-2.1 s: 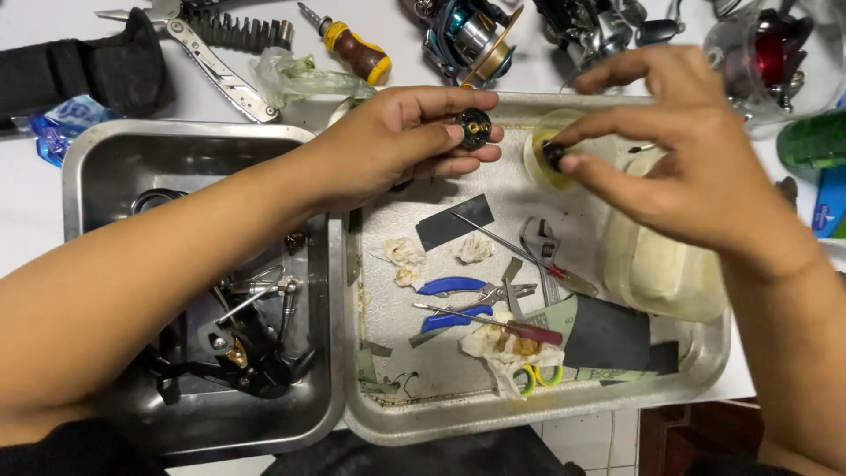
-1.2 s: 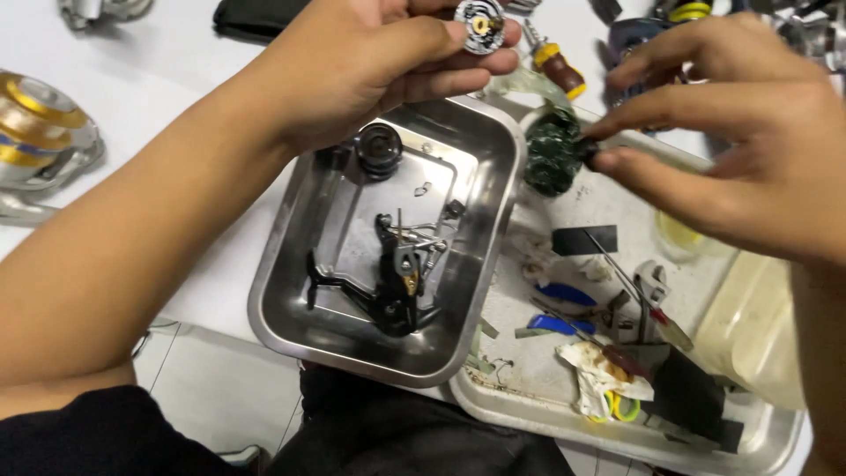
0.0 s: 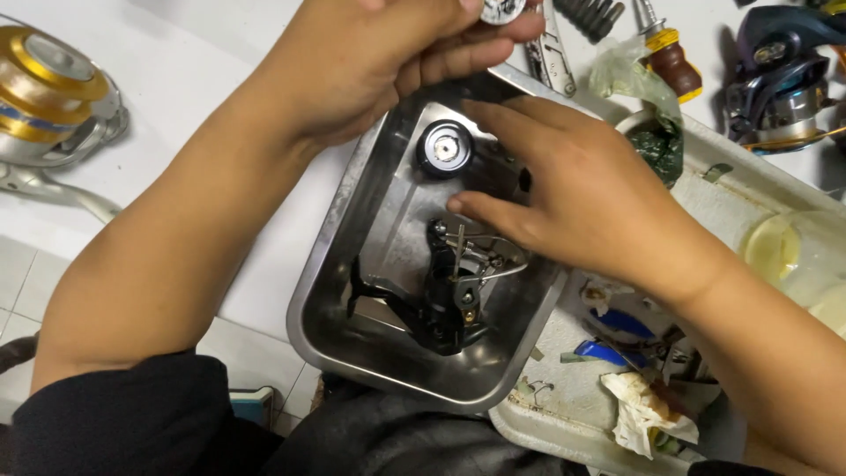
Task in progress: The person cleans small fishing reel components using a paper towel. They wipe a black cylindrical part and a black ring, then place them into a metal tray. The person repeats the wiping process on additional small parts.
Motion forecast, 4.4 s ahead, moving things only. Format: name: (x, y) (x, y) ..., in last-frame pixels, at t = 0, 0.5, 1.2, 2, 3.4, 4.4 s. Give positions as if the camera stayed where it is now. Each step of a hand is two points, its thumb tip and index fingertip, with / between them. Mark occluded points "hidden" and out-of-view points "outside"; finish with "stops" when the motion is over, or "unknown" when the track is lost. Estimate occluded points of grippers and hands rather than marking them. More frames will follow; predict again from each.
round black drag knob with brass center: (501, 7) (501, 3) (531, 69) (537, 117) (528, 131) (524, 126)
tiny metal spring: hidden hidden hidden (552, 125) (577, 146) (639, 138)
black and silver reel spool: (446, 147) (399, 215) (402, 241) stops
left hand: (476, 5)/(506, 3) (486, 4)/outside (516, 75)/(568, 30) (522, 123)/(576, 81) (520, 130)/(568, 101) (514, 123)/(561, 97)
right hand: (455, 206)/(458, 106) (402, 251)/(403, 180) (571, 138)/(573, 129) (561, 128)/(575, 122) (586, 148)/(597, 141) (658, 136)/(662, 135)

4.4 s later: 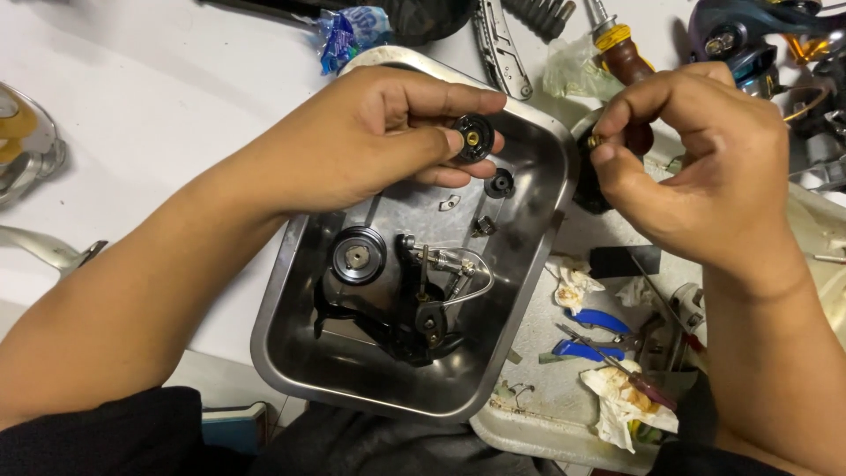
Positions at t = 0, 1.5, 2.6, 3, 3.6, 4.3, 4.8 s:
round black drag knob with brass center: (472, 138) (449, 84) (455, 95) (464, 90) (467, 99) (471, 105) (471, 105)
black plastic ring: (498, 184) (492, 186) (504, 169) (526, 158) (502, 166) stops
small black cylindrical cap: hidden hidden hidden (503, 186) (511, 184) (520, 183) (572, 151)
tiny metal spring: (594, 139) (435, 189) stops
left hand: (460, 136)/(507, 106) (431, 90)/(484, 44) (439, 96)/(491, 55) (450, 95)/(501, 51) (453, 99)/(502, 59) (457, 108)/(508, 66) (459, 106)/(509, 65)
right hand: (606, 138)/(610, 137) (497, 199)/(518, 189) (528, 172)/(506, 155) (547, 153)/(534, 144) (515, 192)/(516, 179) (527, 194)/(523, 176) (578, 164)/(578, 134)

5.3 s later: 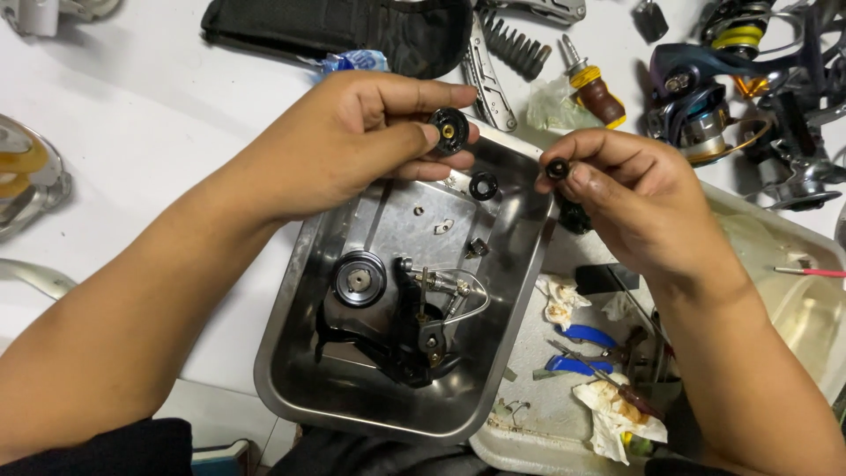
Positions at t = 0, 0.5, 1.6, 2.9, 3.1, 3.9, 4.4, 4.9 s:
small black cylindrical cap: (558, 168) (564, 173) (493, 211) (485, 220) stops
tiny metal spring: (418, 210) (418, 210) (418, 210) (493, 215) (529, 214) (577, 223) (552, 224) (518, 202)
left hand: (436, 132)/(481, 97) (437, 133)/(483, 99) (435, 133)/(478, 91) (432, 125)/(476, 87) (431, 125)/(477, 82) (435, 122)/(477, 80) (436, 125)/(479, 79) (445, 137)/(494, 98)
right hand: (574, 174)/(546, 158) (580, 180)/(555, 161) (504, 224)/(499, 202) (498, 203)/(505, 198) (528, 211)/(541, 204) (577, 223)/(584, 222) (556, 225)/(563, 217) (512, 208)/(526, 196)

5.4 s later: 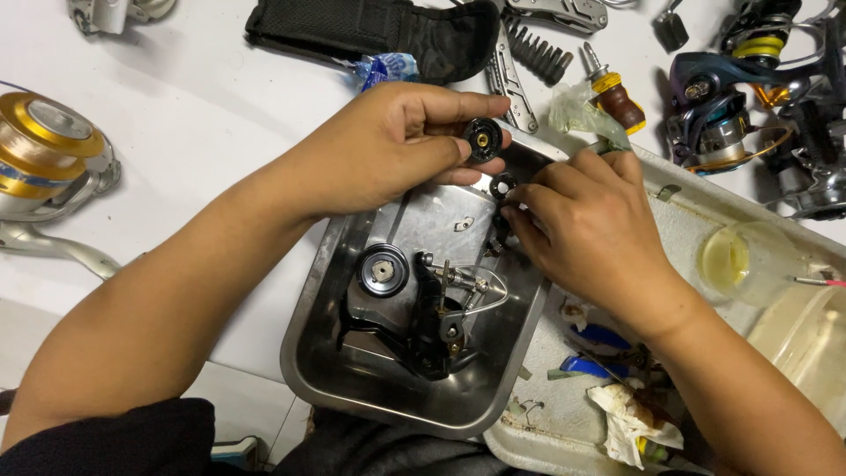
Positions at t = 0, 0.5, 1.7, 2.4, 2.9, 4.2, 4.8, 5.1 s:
round black drag knob with brass center: (482, 139) (495, 151) (603, 202) (622, 225) (613, 230) (652, 293) (655, 295) (632, 305)
small crumpled paper towel wad: (575, 313) (575, 313) (575, 313) (575, 313) (590, 304) (701, 311) (678, 298) (599, 319)
screwdriver with dark red handle: (627, 387) (627, 387) (619, 366) (625, 349) hidden (651, 359) stops
left hand: (465, 146)/(513, 108) (482, 164)/(523, 118) (589, 203)/(613, 188) (614, 229)/(645, 213) (606, 239)/(636, 221) (650, 303)/(682, 277) (639, 311)/(682, 279) (604, 306)/(659, 303)
right hand: (509, 209)/(531, 209) (680, 186)/(688, 173) (618, 406)/(627, 411) (621, 402)/(623, 379) (587, 286)/(576, 265) (672, 310)/(679, 290) (645, 308)/(654, 304) (610, 305)/(610, 305)

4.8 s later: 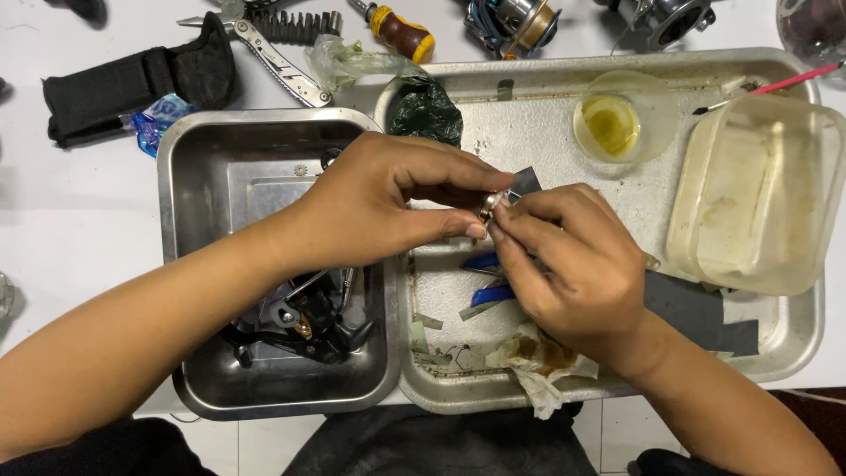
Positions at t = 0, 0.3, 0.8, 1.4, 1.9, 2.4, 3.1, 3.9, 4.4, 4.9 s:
round black drag knob with brass center: (489, 208) (490, 226) (480, 173) (484, 191) (486, 199) (485, 200) (488, 204) (481, 193) (475, 196) (478, 202)
small crumpled paper towel wad: (505, 202) (480, 251) (512, 225) (517, 224) (495, 215) (494, 209) (475, 251) (553, 224) (617, 275) (523, 311)
left hand: (483, 231)/(508, 180) (475, 237)/(504, 213) (465, 192)/(496, 146) (465, 208)/(501, 168) (469, 214)/(498, 179) (467, 211)/(496, 178) (474, 224)/(492, 189) (462, 208)/(493, 176) (458, 212)/(492, 176) (464, 219)/(492, 186)
right hand: (496, 223)/(500, 217) (497, 231)/(495, 232) (528, 204)/(520, 196) (531, 199)/(525, 180) (501, 217)/(499, 206) (496, 223)/(492, 212) (483, 226)/(486, 226) (561, 195)/(567, 192) (608, 248)/(608, 243) (615, 280)/(595, 267)

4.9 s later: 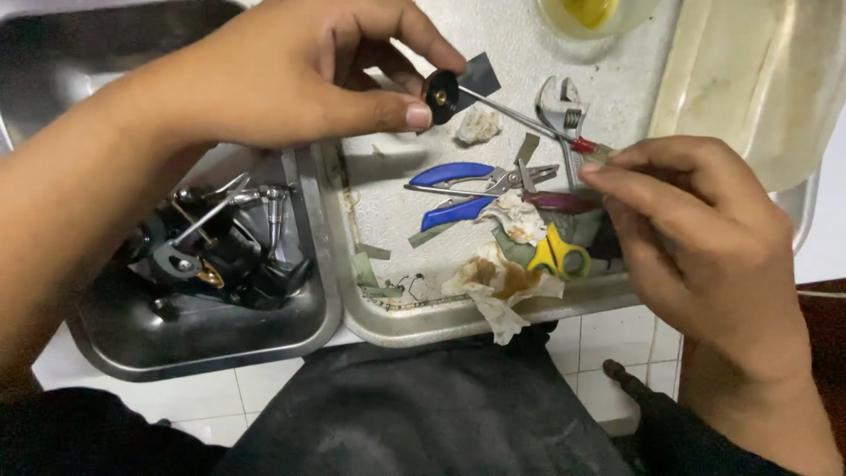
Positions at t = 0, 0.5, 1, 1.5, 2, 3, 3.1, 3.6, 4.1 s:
round black drag knob with brass center: (440, 97) (439, 94) (430, 70) (441, 80) (446, 98) (457, 80) (453, 67) (486, 56) (513, 54)
large brown-stained paper towel: (502, 286) (502, 286) (550, 241) (565, 97) (565, 65) (527, 73) (504, 64) (542, 65) (548, 54)
left hand: (423, 121)/(457, 72) (430, 126)/(455, 69) (418, 102)/(434, 43) (421, 109)/(447, 53) (424, 133)/(461, 71) (436, 110)/(470, 43) (438, 98)/(468, 30) (455, 85)/(473, 58) (406, 54)/outside
right hand: (613, 185)/(589, 171) (537, 251)/(533, 227) (602, 225)/(579, 211) (609, 46)/(608, 76) (640, 15)/(638, 62) (499, 107)/(507, 70) (468, 116)/(491, 94) (510, 76)/(519, 60) (532, 66)/(545, 32)

